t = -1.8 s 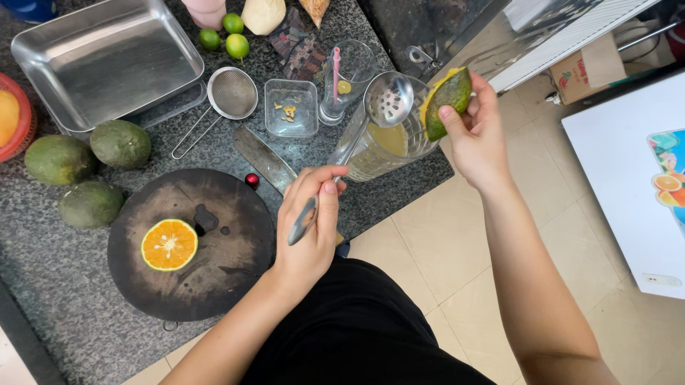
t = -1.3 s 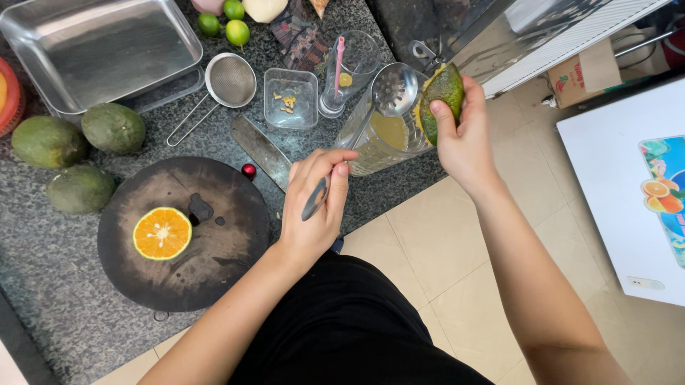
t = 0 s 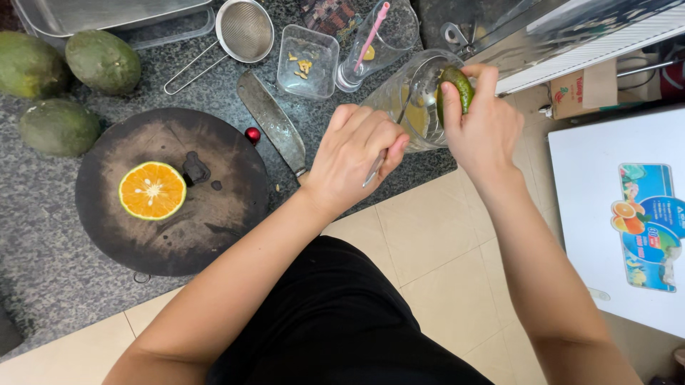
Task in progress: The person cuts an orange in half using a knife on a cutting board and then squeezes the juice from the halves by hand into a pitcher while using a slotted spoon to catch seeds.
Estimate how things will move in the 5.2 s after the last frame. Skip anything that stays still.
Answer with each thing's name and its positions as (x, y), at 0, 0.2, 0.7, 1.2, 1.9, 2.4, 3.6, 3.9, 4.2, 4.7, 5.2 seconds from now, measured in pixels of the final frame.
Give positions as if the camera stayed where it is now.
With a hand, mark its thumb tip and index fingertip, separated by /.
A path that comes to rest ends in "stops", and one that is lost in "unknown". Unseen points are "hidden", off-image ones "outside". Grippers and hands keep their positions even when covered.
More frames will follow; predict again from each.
metal slotted spoon: (405, 112) (401, 111) (402, 108) (400, 109) (406, 109) (411, 113) (433, 106) (443, 90) (450, 90) (409, 100) (399, 127)
flattened green-skinned orange half: (455, 91) (454, 99) (463, 118) (486, 139) (484, 143) (484, 141) (484, 137) (487, 134) (472, 129) (478, 126) (343, 87)
left hand: (408, 137)/(396, 143) (407, 135)/(397, 140) (408, 129)/(396, 137) (405, 123)/(389, 136) (405, 120)/(396, 131) (406, 131)/(398, 137) (422, 113)/(414, 125) (439, 112)/(437, 107) (446, 126)/(454, 111) (390, 104)/(389, 121) (393, 151)/(388, 152)
right hand: (448, 85)/(468, 73) (442, 92)/(459, 82) (447, 112)/(459, 103) (471, 134)/(476, 123) (467, 142)/(471, 131) (471, 124)/(465, 121) (491, 104)/(484, 107) (496, 100)/(489, 103) (486, 97)/(480, 95) (496, 90)/(488, 92) (349, 53)/(361, 29)

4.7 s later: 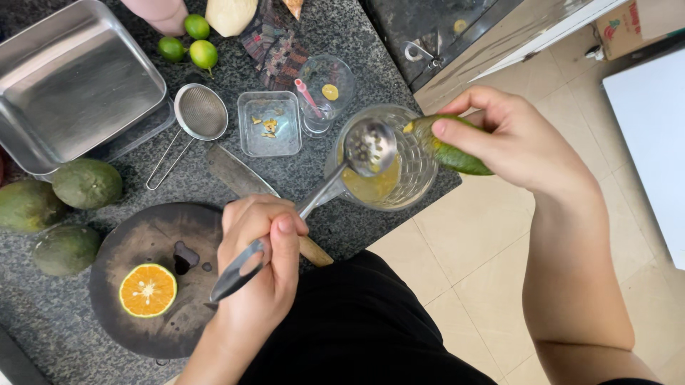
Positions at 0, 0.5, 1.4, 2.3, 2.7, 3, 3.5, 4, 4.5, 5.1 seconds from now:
metal slotted spoon: (317, 199) (321, 221) (361, 209) (426, 186) (425, 193) (432, 196) (453, 206) (495, 212) (529, 229) (528, 232)
flattened green-skinned orange half: (452, 144) (295, 139) (263, 113) stops
left hand: (293, 214)/(300, 228) (319, 248)/(315, 250) (356, 247)/(365, 214) (314, 225)/(318, 203) (318, 221)/(325, 199) (321, 221)/(329, 199) (334, 219)/(338, 202) (361, 182)/(348, 167) (382, 168)/(367, 155) (377, 159)/(364, 160)
right hand: (441, 127)/(438, 124) (268, 136)/(282, 96) (369, 240)/(361, 201) (432, 203)/(430, 208) (433, 200)/(427, 203) (442, 202)/(433, 206) (462, 208)/(452, 212) (526, 223)/(503, 225) (567, 244)/(535, 241) (566, 247)/(533, 242)

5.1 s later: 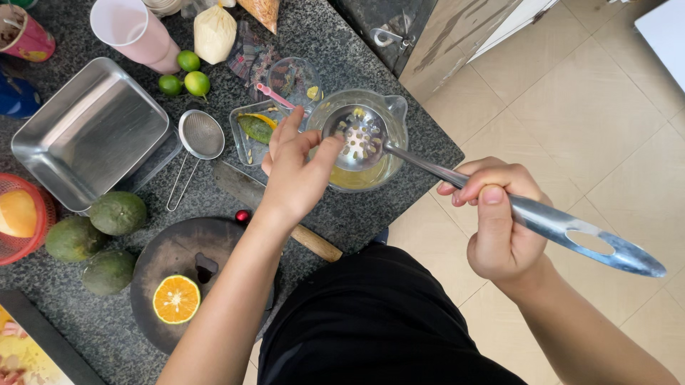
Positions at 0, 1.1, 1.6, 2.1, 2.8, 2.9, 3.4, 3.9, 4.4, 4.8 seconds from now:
metal slotted spoon: (460, 180) (454, 176) (445, 168) (429, 161) (437, 147) (434, 160) (401, 110) (388, 105) (388, 105) (386, 98)
left hand: (339, 143)/(334, 148) (333, 157)/(325, 167) (272, 134)/(262, 142) (259, 160)/(249, 147) (260, 187)/(234, 161) (270, 194)/(245, 169) (293, 229)/(281, 205) (289, 224)/(275, 202) (296, 185)/(293, 166) (299, 183)/(295, 162)
right hand: (493, 187)/(470, 189) (475, 182)/(457, 183) (452, 170)/(440, 176) (424, 174)/(414, 175) (418, 190)/(417, 186) (416, 188)/(412, 184) (358, 138)/(367, 139) (342, 140)/(335, 138) (346, 147)/(341, 151) (340, 142)/(336, 150)

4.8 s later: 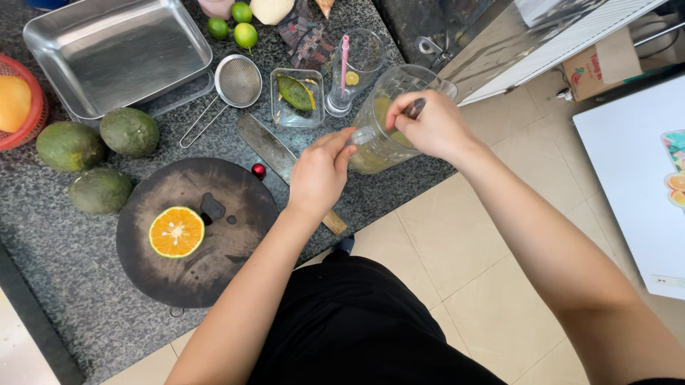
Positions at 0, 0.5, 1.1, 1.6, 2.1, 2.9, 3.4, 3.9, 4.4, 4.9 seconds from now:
metal slotted spoon: (409, 111) (422, 108) (422, 108) hidden hidden (380, 133) (370, 151) (333, 141) (340, 143) (350, 140)
green-skinned orange half with seeds: (177, 232) (177, 232) (178, 222) (272, 197) (496, 174) (530, 134) (531, 128) (502, 112) (465, 99) (441, 100)
left hand: (353, 147)/(353, 128) (256, 200)/(226, 171) (201, 240)/(153, 200) (284, 238)/(254, 164) (391, 129)/(358, 90) (451, 123)/(441, 121) (432, 194)/(449, 163) (315, 110)/(339, 115) (299, 111)/(321, 140) (310, 121)/(334, 134)
right hand: (397, 121)/(390, 128) (388, 99)/(422, 58) (230, 201)/(220, 190) (317, 173)/(275, 175) (542, 159)/(477, 150) (573, 115)/(519, 108) (578, 107)/(518, 102) (550, 81)/(489, 83) (513, 63)/(457, 68) (468, 63)/(439, 61)

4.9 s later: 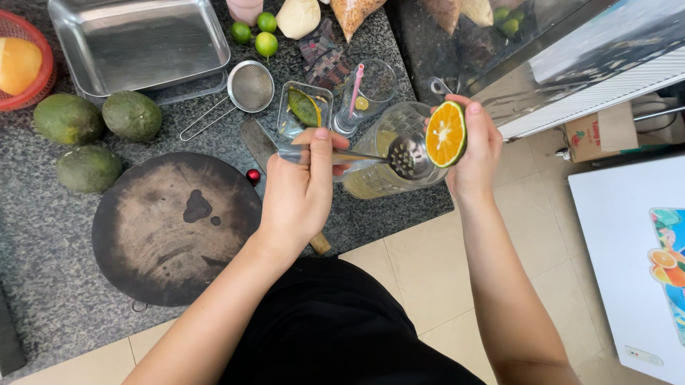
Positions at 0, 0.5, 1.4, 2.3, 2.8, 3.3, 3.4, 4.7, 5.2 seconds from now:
metal slotted spoon: (351, 157) (352, 154) (360, 147) (367, 144) (370, 145) (373, 146) (372, 146) (378, 151) (378, 151)
green-skinned orange half with seeds: (446, 134) (459, 130) (438, 139) (433, 137) (433, 136) (432, 135) (431, 136) (431, 134) (437, 132)
left hand: (324, 129)/(343, 146) (325, 131)/(340, 148) (331, 108)/(346, 136) (347, 103)/(359, 130) (351, 104)/(363, 133) (354, 106)/(364, 135) (355, 105)/(364, 135) (363, 110)/(372, 140) (360, 111)/(371, 140)
right hand: (477, 104)/(450, 98) (497, 100)/(459, 97) (487, 103)/(429, 112) (473, 104)/(421, 119) (473, 104)/(423, 118) (468, 103)/(421, 121) (469, 104)/(421, 121) (457, 106)/(422, 127) (464, 106)/(432, 130)

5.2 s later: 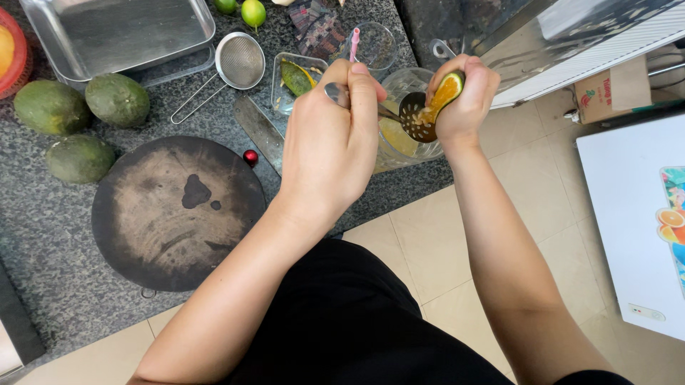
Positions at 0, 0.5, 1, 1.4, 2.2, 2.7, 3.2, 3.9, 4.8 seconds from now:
metal slotted spoon: (384, 112) (384, 108) (377, 104) (374, 103) (376, 103) (371, 108) (380, 129) (369, 123) (337, 116)
green-skinned orange half with seeds: (445, 93) (446, 86) (445, 91) (440, 97) (436, 95) (463, 93) (473, 86) (466, 91) (438, 105)
left hand: (363, 65)/(376, 100) (356, 64)/(373, 100) (347, 59)/(361, 96) (347, 59)/(358, 96) (342, 60)/(357, 96) (341, 64)/(359, 100) (354, 112)/(362, 134) (330, 94)/(352, 120) (300, 78)/(329, 105)
right hand: (477, 60)/(440, 90) (486, 48)/(451, 59) (430, 105)/(457, 54) (429, 102)/(445, 69) (431, 78)/(443, 102) (481, 71)/(455, 69) (506, 66)/(472, 60) (472, 89)/(479, 54) (435, 129)/(420, 100)

